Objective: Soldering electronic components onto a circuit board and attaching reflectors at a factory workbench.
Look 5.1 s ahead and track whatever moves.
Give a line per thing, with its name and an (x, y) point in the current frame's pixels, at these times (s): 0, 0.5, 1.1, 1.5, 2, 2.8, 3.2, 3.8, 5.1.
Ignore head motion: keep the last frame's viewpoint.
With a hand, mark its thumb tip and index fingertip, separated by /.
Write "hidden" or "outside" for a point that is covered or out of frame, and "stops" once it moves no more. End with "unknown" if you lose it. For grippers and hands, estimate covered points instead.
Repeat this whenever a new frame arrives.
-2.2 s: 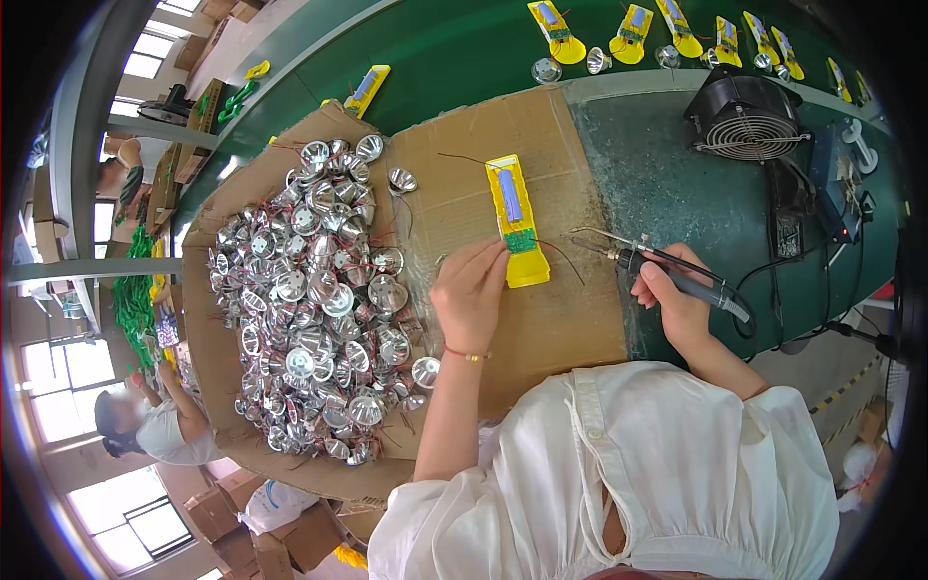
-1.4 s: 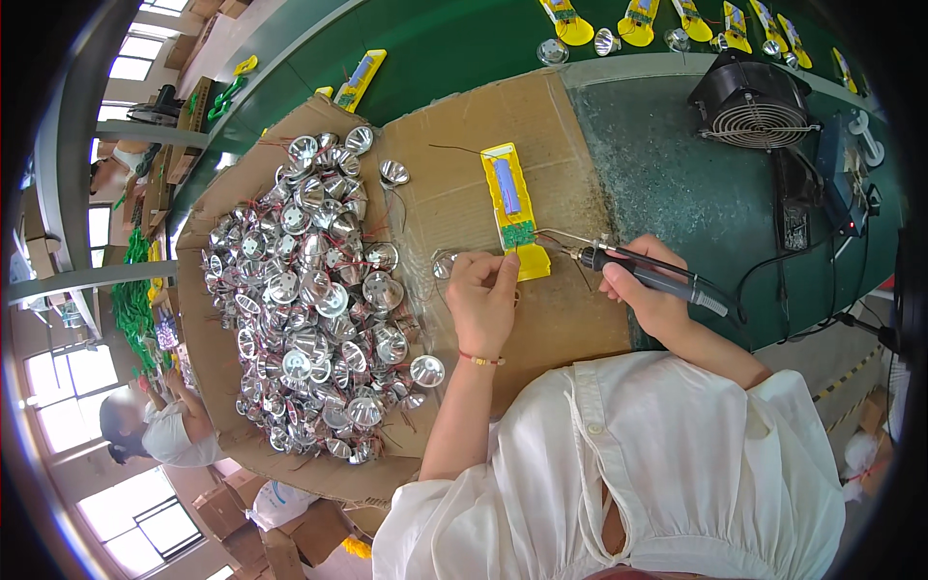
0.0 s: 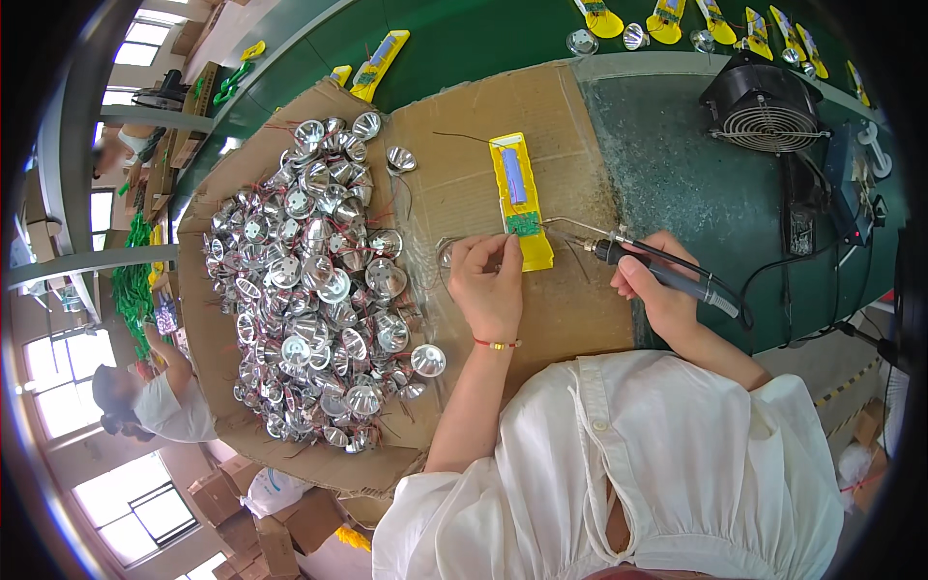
soldering iron with solder feeder: (652, 267) (643, 267) (628, 292) (657, 269) (679, 263) (696, 257) (691, 245) (699, 248) (678, 304)
yellow housing with battery and circuit board: (519, 200) (520, 201) (519, 200) (520, 203) (573, 10) stops
yellow housing with battery and circuit board: (378, 65) (378, 65) (378, 65) (378, 65) (378, 65) (417, 59) (435, 58) (542, 208) (543, 219)
silver reflector with wires: (448, 254) (448, 254) (448, 254) (448, 254) (448, 254) (448, 254) (448, 254) (448, 254) (533, 322)
left hand: (513, 238)/(507, 237) (518, 245)/(513, 247) (517, 243)/(512, 244) (517, 241)/(512, 242) (498, 242)/(494, 246) (412, 80)/(411, 41) (413, 88)/(415, 74) (543, 265)/(521, 228) (523, 270)/(521, 268)
right hand: (624, 256)/(628, 253) (614, 258)/(617, 255) (593, 278)/(603, 269) (622, 262)/(629, 253) (651, 247)/(653, 243) (665, 235)/(667, 236) (660, 226)/(664, 226) (673, 226)/(672, 227) (649, 294)/(650, 285)

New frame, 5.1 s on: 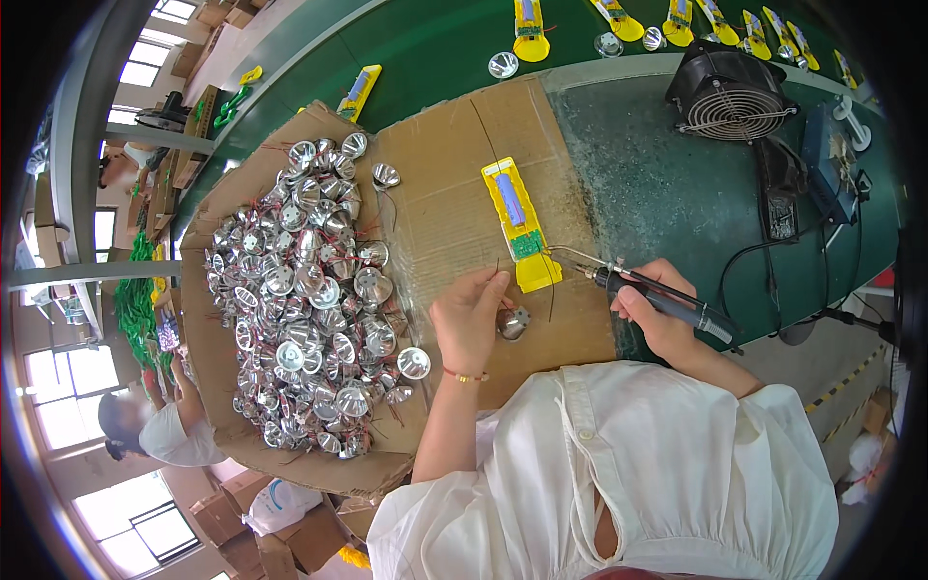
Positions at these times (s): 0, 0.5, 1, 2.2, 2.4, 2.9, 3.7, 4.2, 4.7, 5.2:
soldering iron with solder feeder: (654, 296) (639, 286) (637, 277) (648, 282) (648, 281) (661, 279) (662, 279) (670, 274) stops
yellow housing with battery and circuit board: (519, 225) (519, 224) (520, 225) (523, 223) (524, 223) (526, 222) (496, 235) (502, 228) (508, 236) (518, 242)
silver reflector with wires: (512, 322) (525, 311) (529, 308) hidden hidden hidden hidden hidden hidden hidden
left hand: (501, 274)/(501, 272) (521, 268)/(518, 270) (524, 263)/(521, 271) (534, 274)/(532, 268) (535, 273)/(534, 269) (538, 268)/(536, 266) (491, 278)/(474, 266) (513, 267)/(481, 263) (510, 278)/(476, 270) (514, 283)/(488, 271)
right hand: (624, 288)/(626, 280) (606, 279)/(612, 274) (607, 268)/(610, 266) (619, 273)/(621, 269) (617, 273)/(621, 267) (631, 267)/(634, 264) (634, 265)/(636, 264) (639, 259)/(642, 257) (650, 260)/(650, 258) (649, 258)/(650, 257)

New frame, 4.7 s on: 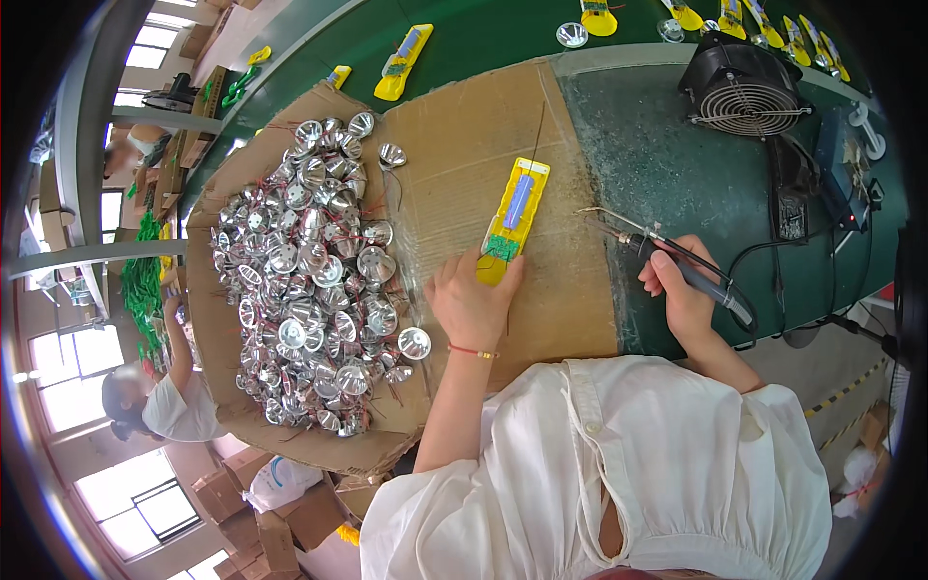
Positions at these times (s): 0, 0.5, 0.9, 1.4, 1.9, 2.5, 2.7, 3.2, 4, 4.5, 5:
soldering iron with solder feeder: (683, 268) (682, 265) (590, 266) (545, 253) (541, 251) (542, 253) (546, 258) (646, 244) (694, 272) (699, 260) (687, 279)
yellow housing with battery and circuit board: (513, 219) (517, 226) (512, 249) (480, 247) (481, 243) (482, 245) (480, 245) (510, 240) (457, 44) (521, 26) (521, 26)
silver reflector with wires: (392, 157) (392, 157) (392, 157) (392, 157) (392, 157) (392, 157) (392, 157) (392, 157) (392, 156) (392, 156) (474, 214)
left hand: (514, 261)/(481, 252) (519, 266)/(492, 253) (519, 274)/(494, 253) (528, 289)/(500, 262) (525, 289)/(501, 263) (527, 287)/(500, 260) (529, 290)/(503, 264) (524, 286)/(501, 247) (463, 84)/(449, 59) (399, 181)/(400, 174) (444, 192)/(445, 194)
right hand: (657, 251)/(657, 248) (656, 249)/(657, 248) (574, 262)/(565, 234) (535, 273)/(512, 230) (531, 272)/(509, 233) (536, 271)/(510, 235) (540, 275)/(513, 238) (615, 256)/(625, 204) (665, 252)/(671, 235) (675, 242)/(677, 227) (654, 267)/(664, 240)

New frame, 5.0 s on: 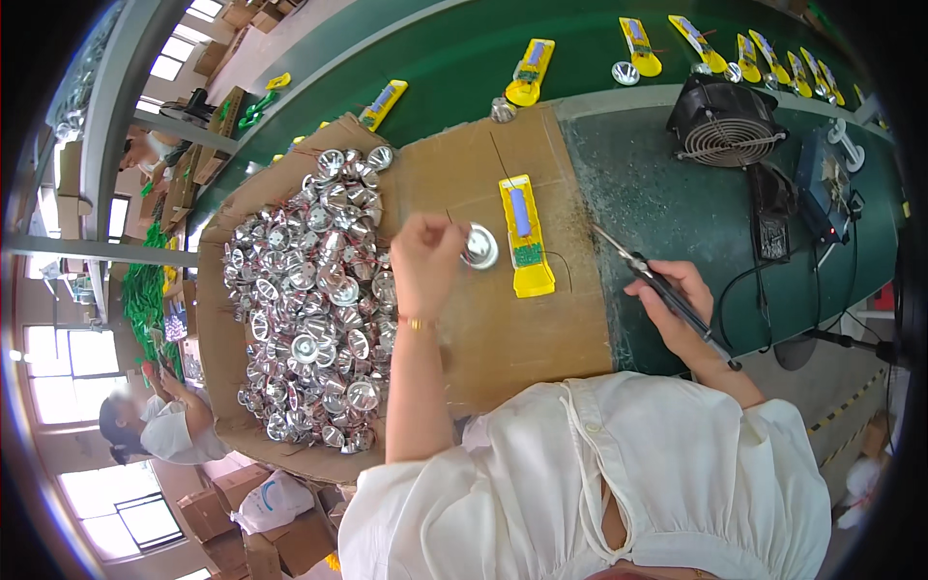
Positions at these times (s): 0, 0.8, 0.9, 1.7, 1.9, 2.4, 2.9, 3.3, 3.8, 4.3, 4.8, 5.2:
soldering iron with solder feeder: (671, 299) (620, 287) (619, 285) (637, 292) (640, 296) (637, 297) (630, 294) (633, 293) (627, 296) (648, 293) (658, 298) (644, 301)
silver reflector with wires: (478, 246) hidden hidden hidden (497, 310) (497, 310) hidden hidden hidden hidden hidden (498, 319)
left hand: (451, 227)/(452, 229) (518, 278)/(515, 285) (518, 277)/(514, 285) (506, 282)/(505, 285) (485, 306)/(485, 293) (495, 291)/(479, 278) (522, 281)/(516, 281) (524, 279)/(518, 281) (525, 278)/(518, 278) (524, 276)/(518, 277) (515, 286)/(508, 273) (501, 284)/(495, 279)
right hand: (641, 289)/(649, 265) (591, 283)/(596, 274) (589, 281)/(593, 274) (609, 284)/(614, 278) (612, 288)/(618, 281) (610, 290)/(614, 282) (600, 290)/(606, 280) (602, 287)/(608, 281) (598, 289)/(605, 281) (623, 283)/(626, 272) (632, 284)/(634, 277) (615, 294)/(620, 285)

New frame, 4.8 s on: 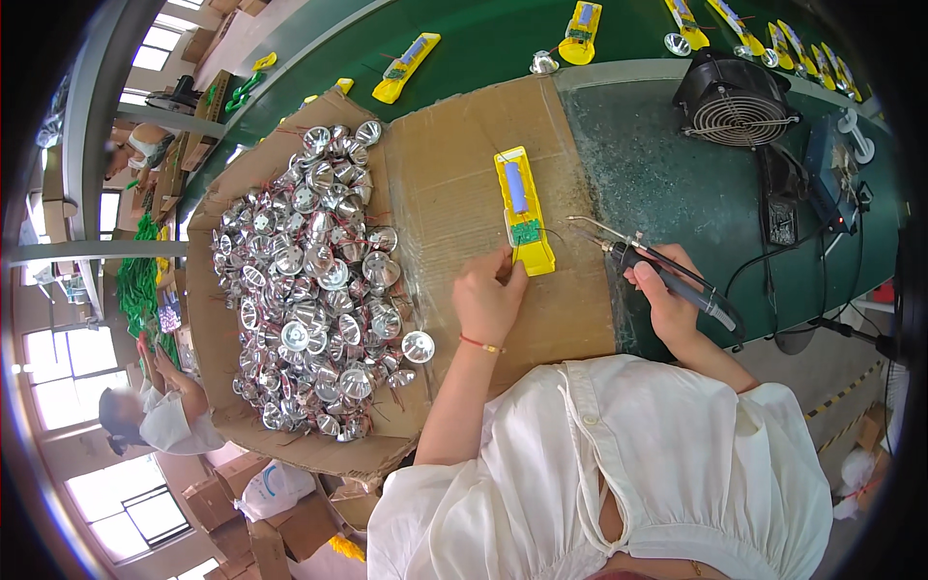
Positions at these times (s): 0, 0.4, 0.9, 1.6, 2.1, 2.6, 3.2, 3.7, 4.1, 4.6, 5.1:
soldering iron with solder feeder: (666, 278) (651, 281) (621, 276) (637, 277) (649, 280) (676, 284) (556, 270) (556, 272) (687, 262) (678, 284) (681, 266)
yellow housing with battery and circuit board: (523, 210) (516, 214) (515, 214) (516, 214) (515, 216) (531, 232) (539, 258) (537, 260) (545, 225) (561, 41) (561, 41)
yellow housing with battery and circuit board: (406, 67) (406, 67) (406, 67) (406, 67) (406, 67) (406, 67) (406, 67) (406, 67) (406, 67) (457, 40) (506, 192)
silver reflector with wires: hidden (499, 296) hidden hidden hidden hidden hidden hidden hidden (528, 69) (528, 69)
left hand: (516, 261)/(509, 249) (501, 259)/(495, 254) (518, 255)/(513, 254) (515, 254)/(512, 254) (512, 252)/(506, 252) (526, 276)/(498, 258) (530, 297)/(508, 268) (530, 297)/(508, 266) (526, 259)/(510, 239) (462, 64)/(436, 50) (537, 253)/(500, 229)
right hand: (639, 263)/(641, 255) (622, 273)/(627, 263) (590, 273)/(599, 263) (608, 268)/(616, 260) (622, 269)/(629, 262) (648, 269)/(649, 259) (545, 283)/(523, 248) (542, 286)/(526, 247) (657, 249)/(665, 220) (644, 264)/(651, 248) (654, 251)/(657, 235)

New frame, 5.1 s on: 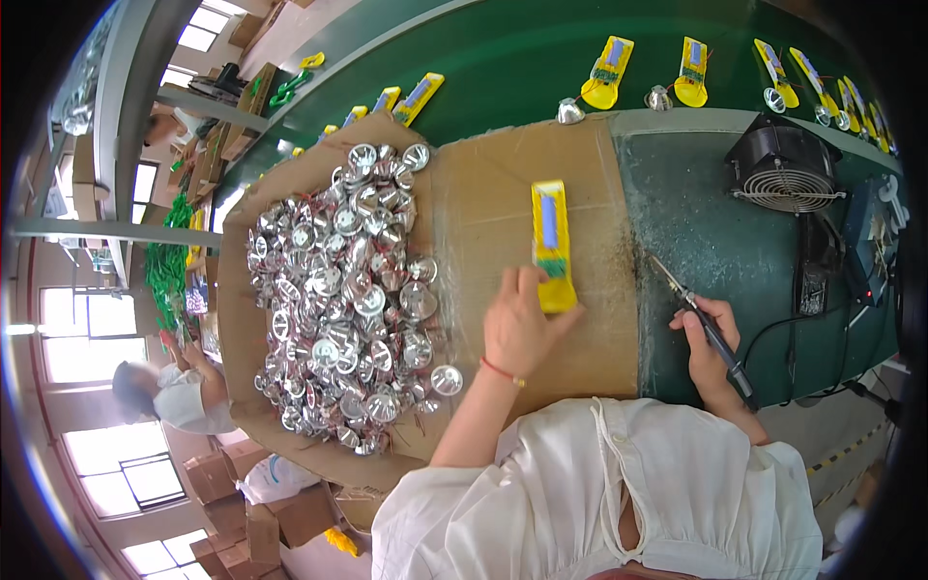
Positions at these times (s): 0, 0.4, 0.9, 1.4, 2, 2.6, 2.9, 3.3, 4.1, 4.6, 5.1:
soldering iron with solder feeder: (710, 333) (702, 348) (688, 372) (668, 375) (664, 357) (680, 359) (675, 361) (657, 350) (694, 327) (712, 323) (703, 334)
yellow housing with battery and circuit board: (552, 246) (566, 285) (566, 285) (566, 285) (565, 282) (568, 283) (566, 285) (567, 280) (575, 279) (573, 272) (575, 85)
silver reflector with wires: hidden hidden hidden (556, 364) (565, 362) (562, 362) (558, 365) (559, 361) (571, 358) (576, 356) (566, 139)
silver reflector with wires: hidden hidden (469, 250) (497, 237) stops
silver reflector with wires: hidden hidden (433, 271) (481, 284) stops
left hand: (575, 304)/(541, 276) (415, 274)/(411, 275) (428, 282)/(424, 280) (556, 330)/(555, 324) (566, 319)/(561, 321) (564, 324)/(557, 323) (558, 324)/(550, 322) (558, 317)/(553, 321) (563, 312)/(559, 315) (558, 316)/(553, 318) (507, 100)/(482, 78)
right hand: (687, 315)/(693, 299) (677, 329)/(684, 313) (661, 358)/(674, 332) (637, 364)/(646, 350) (634, 350)/(642, 342) (652, 348)/(658, 341) (645, 351)/(652, 339) (630, 340)/(637, 333) (679, 318)/(677, 312) (693, 305)/(693, 300) (676, 322)/(686, 317)

